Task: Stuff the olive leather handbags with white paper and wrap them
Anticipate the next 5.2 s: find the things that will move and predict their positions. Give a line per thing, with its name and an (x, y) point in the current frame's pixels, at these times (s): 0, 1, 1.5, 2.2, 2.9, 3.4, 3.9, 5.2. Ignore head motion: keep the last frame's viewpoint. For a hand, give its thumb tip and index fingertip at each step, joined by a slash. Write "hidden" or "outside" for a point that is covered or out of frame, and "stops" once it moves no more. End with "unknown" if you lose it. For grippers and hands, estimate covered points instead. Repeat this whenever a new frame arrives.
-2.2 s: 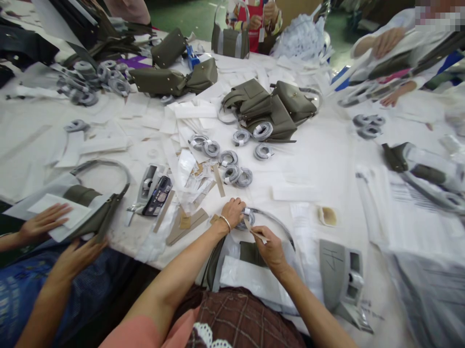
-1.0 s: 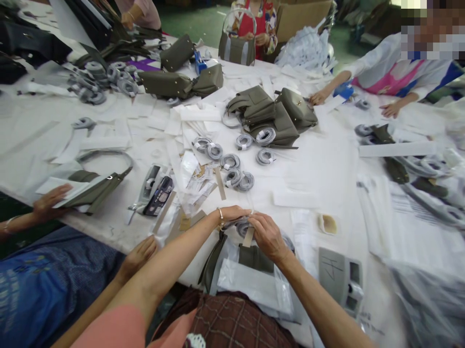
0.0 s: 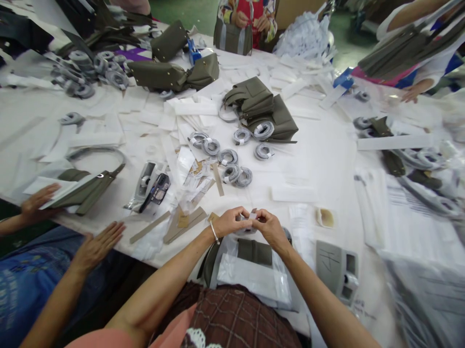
coiled strap in white wrapping: (246, 223) (245, 231) (243, 225) (247, 224) (245, 225) (249, 229) (251, 236) (242, 218)
left hand: (250, 222)/(248, 221) (250, 227)/(249, 223) (250, 219)/(249, 216) (250, 221)/(249, 215) (246, 221)/(246, 214) (255, 227)/(248, 219) (259, 233)/(252, 225) (248, 206)/(244, 209)
right hand: (249, 219)/(256, 221) (252, 221)/(250, 223) (251, 229)/(247, 215) (366, 316)/(359, 310) (382, 345)/(366, 335) (341, 341)/outside (259, 236)/(258, 245) (249, 213)/(252, 213)

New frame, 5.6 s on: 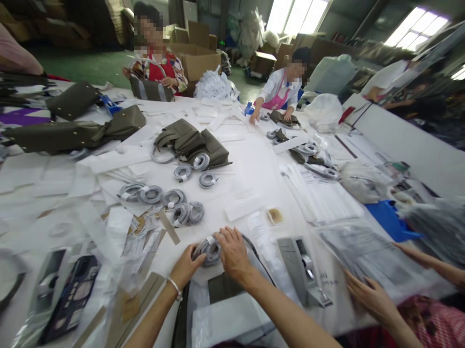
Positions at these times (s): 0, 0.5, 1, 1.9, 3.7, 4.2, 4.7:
olive handbag wrapped in white paper: (229, 302) (233, 283) (237, 265) (235, 246) (272, 181) stops
coiled strap in white wrapping: (209, 252) (210, 236) (211, 219) (215, 213) (258, 164) stops
coiled strap in white wrapping: (201, 161) (201, 161) (201, 161) (201, 161) (201, 156) outside outside

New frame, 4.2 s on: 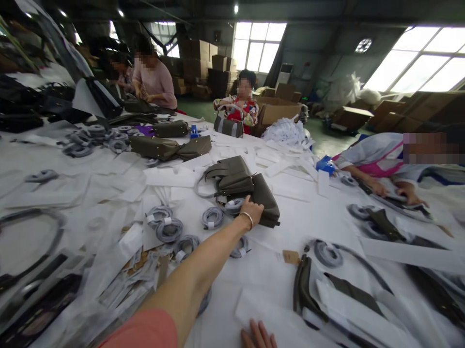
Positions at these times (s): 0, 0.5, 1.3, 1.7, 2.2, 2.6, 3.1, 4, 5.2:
olive handbag with gold clasp: (262, 201) (256, 244) hidden outside outside outside outside outside outside
left hand: (259, 211)/(260, 212) (206, 205)/(212, 208) unknown

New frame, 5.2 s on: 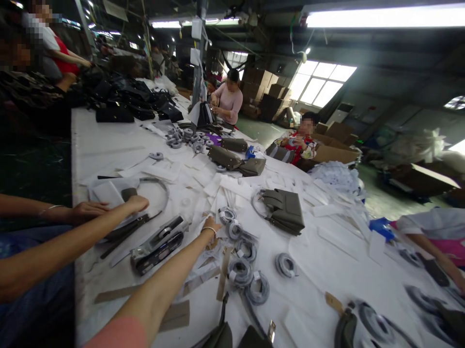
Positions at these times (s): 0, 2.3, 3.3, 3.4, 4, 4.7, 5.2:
olive handbag with gold clasp: (243, 338) outside outside stops
thin white wrapping sheet: (206, 215) (309, 270) outside outside outside outside outside
left hand: (221, 222)/(218, 221) (291, 258)/(286, 259) outside outside outside outside outside

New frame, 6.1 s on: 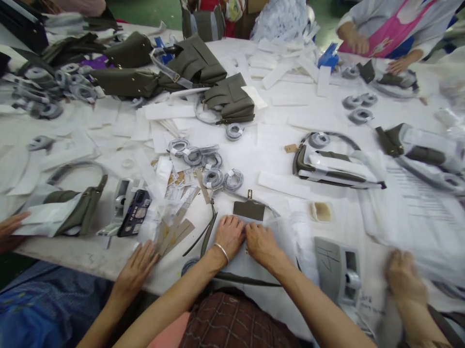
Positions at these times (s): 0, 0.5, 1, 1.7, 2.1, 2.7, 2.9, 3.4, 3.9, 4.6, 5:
olive handbag with gold clasp: (247, 246) (247, 246) (246, 255) (243, 255) (240, 265) (232, 279) (233, 280) (237, 274) (242, 270) (243, 256) (243, 251)
thin white wrapping sheet: (248, 251) (247, 254) (246, 260) (236, 277) stops
left hand: (244, 232)/(242, 226) (243, 250)/(236, 233) (246, 250)/(233, 246) (243, 243)/(234, 240) (240, 247)/(235, 238) (224, 243)/(225, 236) (223, 241)/(225, 236) (223, 239)/(225, 235) (236, 292)/(237, 273) (243, 293)/(242, 267) (242, 290)/(243, 267)
right hand: (251, 234)/(248, 231) (246, 242)/(245, 233) (242, 242)/(248, 249) (248, 231)/(250, 215) (245, 243)/(241, 235) (249, 280)/(239, 272) (248, 284)/(239, 270) (244, 279)/(240, 269) (244, 267)/(240, 265) (241, 255)/(241, 256) (244, 249)/(241, 253)

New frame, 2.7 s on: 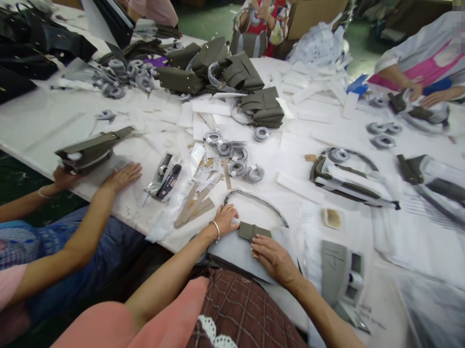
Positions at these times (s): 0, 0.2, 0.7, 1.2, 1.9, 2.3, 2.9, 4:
olive handbag with gold clasp: (246, 249) (246, 251) (248, 250) (253, 248) (255, 238) (255, 234) (255, 234) (256, 227)
left hand: (238, 225)/(239, 219) (237, 223)/(239, 219) (237, 221)/(240, 218) (243, 267)/(247, 251) (249, 270)/(251, 249) (248, 268)/(252, 249) (237, 257)/(243, 238) (242, 239)/(242, 231)
right hand: (259, 255)/(251, 247) (258, 258)/(251, 246) (252, 257)/(249, 248) (253, 247)/(251, 245) (252, 237)/(251, 238) (256, 233)/(252, 236) (256, 233)/(253, 236) (270, 248)/(261, 232)

